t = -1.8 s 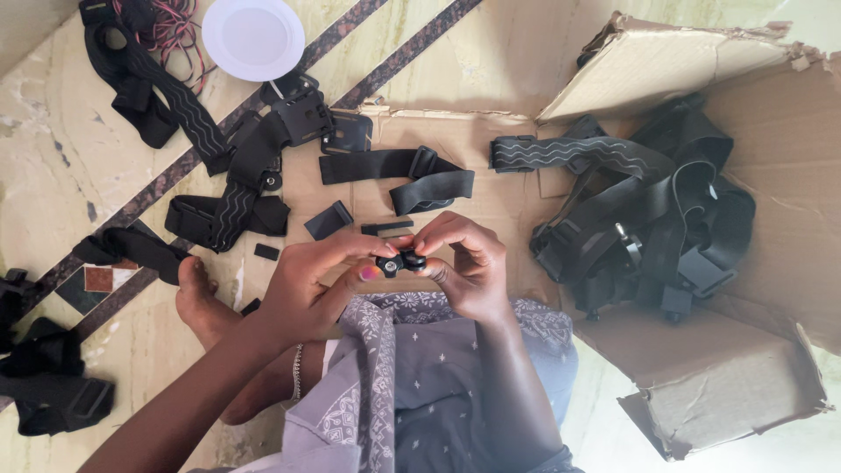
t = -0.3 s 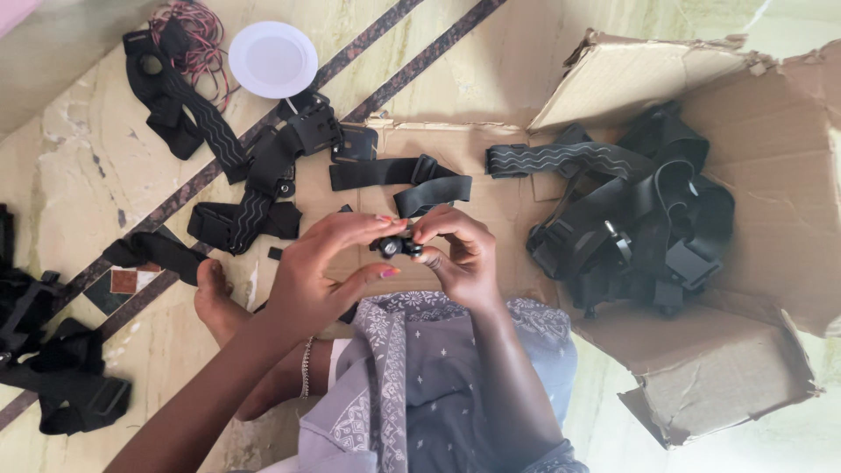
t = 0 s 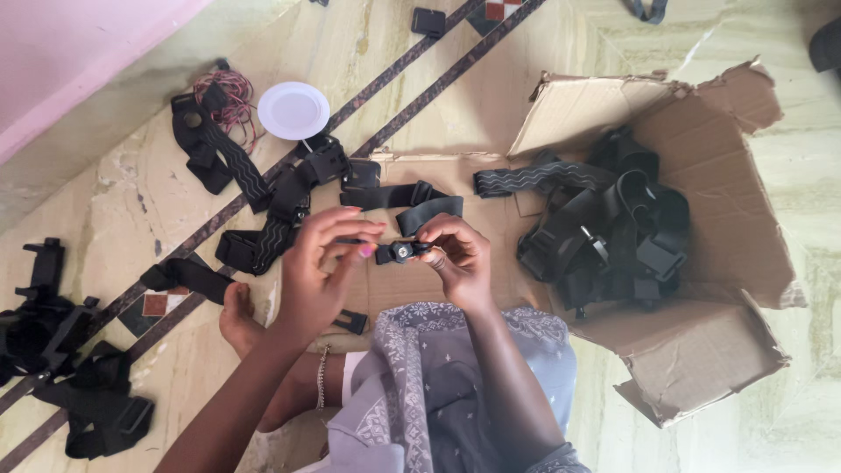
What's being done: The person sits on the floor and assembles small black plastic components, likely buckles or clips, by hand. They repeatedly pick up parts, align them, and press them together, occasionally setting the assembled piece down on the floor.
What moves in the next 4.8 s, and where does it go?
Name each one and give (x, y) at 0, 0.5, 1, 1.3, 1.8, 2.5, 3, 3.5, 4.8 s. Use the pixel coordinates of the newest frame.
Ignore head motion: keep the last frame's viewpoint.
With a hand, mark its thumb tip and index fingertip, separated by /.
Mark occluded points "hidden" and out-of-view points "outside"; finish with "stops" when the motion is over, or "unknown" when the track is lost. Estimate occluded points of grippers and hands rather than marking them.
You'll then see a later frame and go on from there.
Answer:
small black plastic mount with metal screw: (410, 250) (405, 262) (415, 266) (416, 254) (414, 248) (418, 241) (412, 243) (413, 243) (405, 248)
left hand: (371, 246)/(354, 206) (350, 254)/(326, 203) (404, 285)/(403, 234) (413, 270)/(409, 229) (411, 265)/(408, 227) (397, 243)/(395, 219) (404, 254)/(397, 216) (402, 257)/(401, 223) (402, 267)/(395, 222)

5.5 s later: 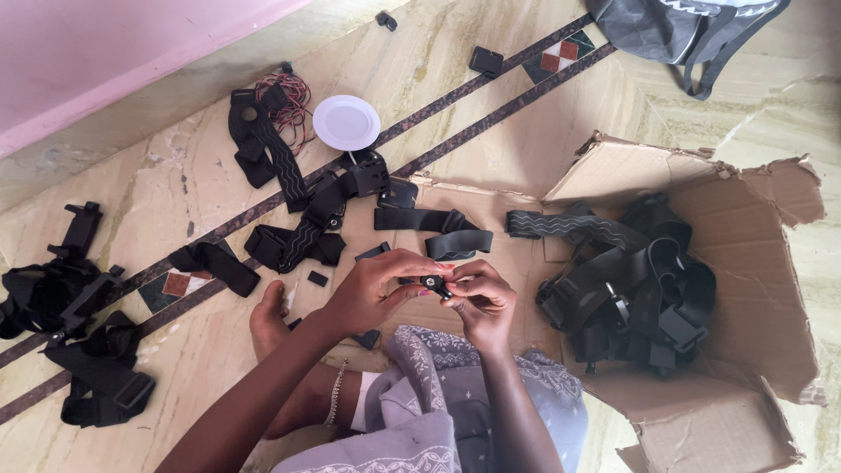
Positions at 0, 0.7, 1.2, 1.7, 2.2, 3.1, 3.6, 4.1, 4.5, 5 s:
small black plastic mount with metal screw: (435, 284) (440, 286) (444, 286) (438, 285) (434, 288) (433, 282) (430, 279) (431, 282) (435, 280) (448, 268)
left hand: (427, 294)/(436, 266) (420, 285)/(425, 261) (432, 300)/(436, 264) (430, 292)/(439, 264) (420, 289)/(431, 259) (423, 285)/(430, 253) (433, 303)/(440, 257) (419, 289)/(415, 242) (430, 306)/(429, 254) (417, 286)/(404, 239)
right hand: (444, 294)/(450, 287) (446, 298)/(455, 287) (450, 295)/(459, 287) (445, 298)/(454, 291) (440, 298)/(445, 292) (438, 285)/(442, 285) (435, 288)/(438, 285) (438, 297)/(445, 281) (444, 285)/(449, 272) (460, 271)/(460, 261)

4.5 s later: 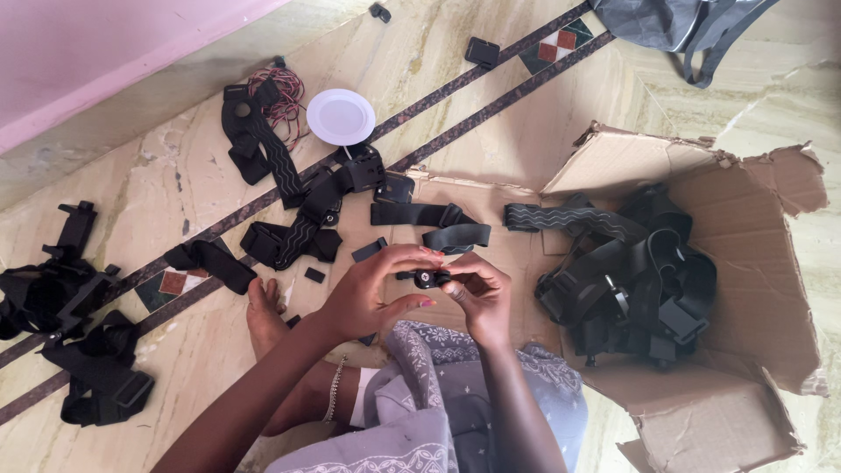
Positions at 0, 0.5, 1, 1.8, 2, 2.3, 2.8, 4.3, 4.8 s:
small black plastic mount with metal screw: (432, 279) (445, 266) (433, 274) (426, 283) (431, 281) (425, 282) (408, 282) (449, 259) (450, 323)
left hand: (427, 306)/(425, 253) (414, 285)/(400, 238) (418, 288)/(420, 251) (421, 301)/(414, 250) (423, 303)/(425, 255) (418, 290)/(402, 247) (416, 305)/(409, 255) (298, 314)/(327, 307) (271, 344)/(298, 334)
right hand: (441, 283)/(447, 271) (458, 270)/(458, 259) (444, 273)/(435, 256) (449, 280)/(436, 278) (450, 277)/(438, 271) (446, 281)/(434, 276) (417, 298)/(418, 266) (449, 265)/(454, 251) (442, 322)/(452, 309)

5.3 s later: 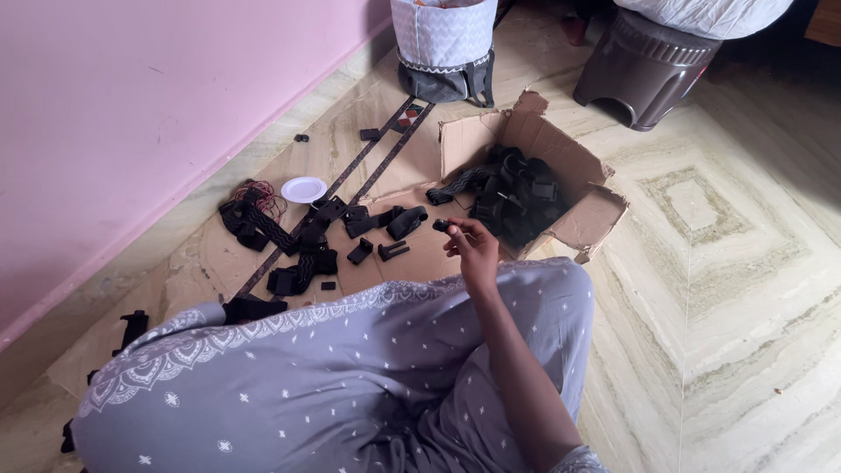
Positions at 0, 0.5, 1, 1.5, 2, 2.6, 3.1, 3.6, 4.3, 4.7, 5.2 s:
small black plastic mount with metal screw: (443, 226) (422, 247) (384, 257) (389, 262) (387, 261) (398, 257) (392, 259) (386, 265) (384, 265) (392, 266) (383, 264)
left hand: (313, 346)/(315, 333) (379, 278)/(370, 251) (375, 256)/(381, 258) (386, 267)/(381, 261) (375, 258)/(377, 253) (371, 258)/(364, 254) (380, 262)/(361, 247) (388, 265)/(364, 243) (383, 262)/(367, 248) stops
right hand: (453, 230)/(451, 224) (426, 254)/(427, 243) (389, 261)/(390, 251) (395, 261)/(394, 255) (396, 263)/(394, 259) (404, 258)/(402, 251) (397, 260)/(397, 253) (393, 270)/(392, 265) (394, 268)/(392, 263) (398, 264)/(396, 260) (393, 269)/(391, 264)

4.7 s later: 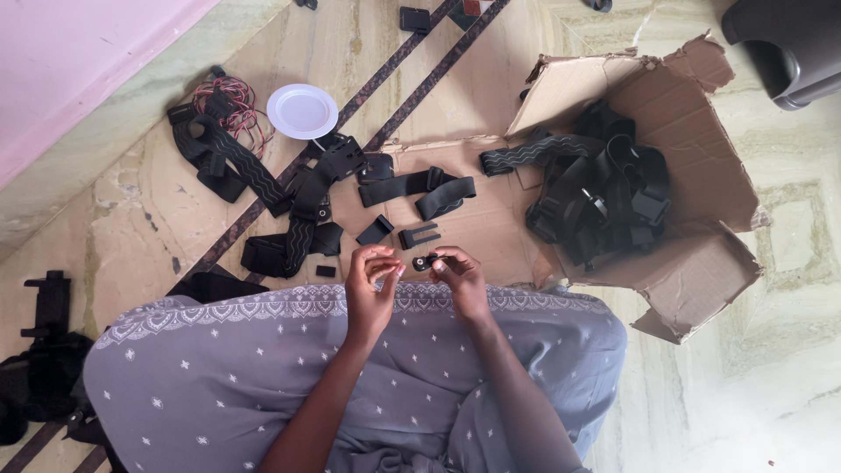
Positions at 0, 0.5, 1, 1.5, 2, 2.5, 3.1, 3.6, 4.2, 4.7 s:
left hand: (404, 266)/(388, 247) (412, 272)/(395, 249) (421, 279)/(401, 250) (416, 275)/(400, 249) (394, 263)/(376, 245) (394, 261)/(375, 246) (395, 262)/(377, 246) (411, 272)/(392, 249) (420, 275)/(398, 244) (419, 279)/(396, 248)
right hand: (435, 264)/(433, 254) (427, 268)/(425, 259) (422, 272)/(421, 263) (428, 266)/(426, 257) (437, 261)/(437, 251) (434, 263)/(433, 255) (432, 263)/(431, 254) (422, 270)/(419, 261) (418, 273)/(420, 263) (424, 265)/(418, 259)

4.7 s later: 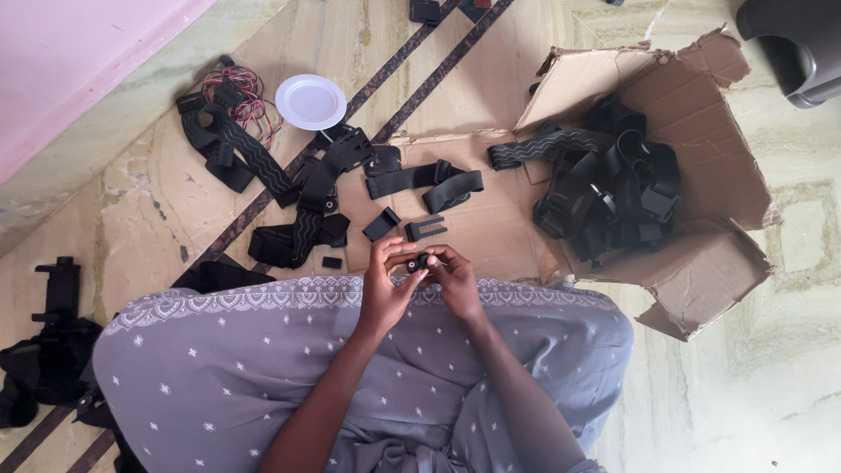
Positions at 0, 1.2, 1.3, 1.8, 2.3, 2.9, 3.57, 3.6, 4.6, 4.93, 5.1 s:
small black plastic mount with metal screw: (418, 263) (424, 262) (423, 262) (441, 251) (442, 247) (440, 248) (434, 250) (437, 246) (409, 274) (468, 235) (454, 240)
left hand: (425, 272)/(403, 241) (424, 271)/(400, 242) (425, 271)/(401, 242) (404, 256)/(387, 238) (390, 250)/(374, 233) (387, 252)/(380, 236) (383, 251)/(383, 239) (382, 251)/(382, 239) (402, 259)/(394, 234) (376, 249)/(375, 236) (385, 251)/(382, 236)
right hand: (431, 259)/(424, 253) (431, 255)/(425, 256) (433, 255)/(427, 253) (446, 248)/(443, 246) (449, 247)/(447, 245) (444, 248)/(445, 248) (440, 252)/(438, 247) (443, 250)/(442, 245) (411, 276)/(410, 270) (468, 241)/(467, 238) (458, 243)/(458, 240)

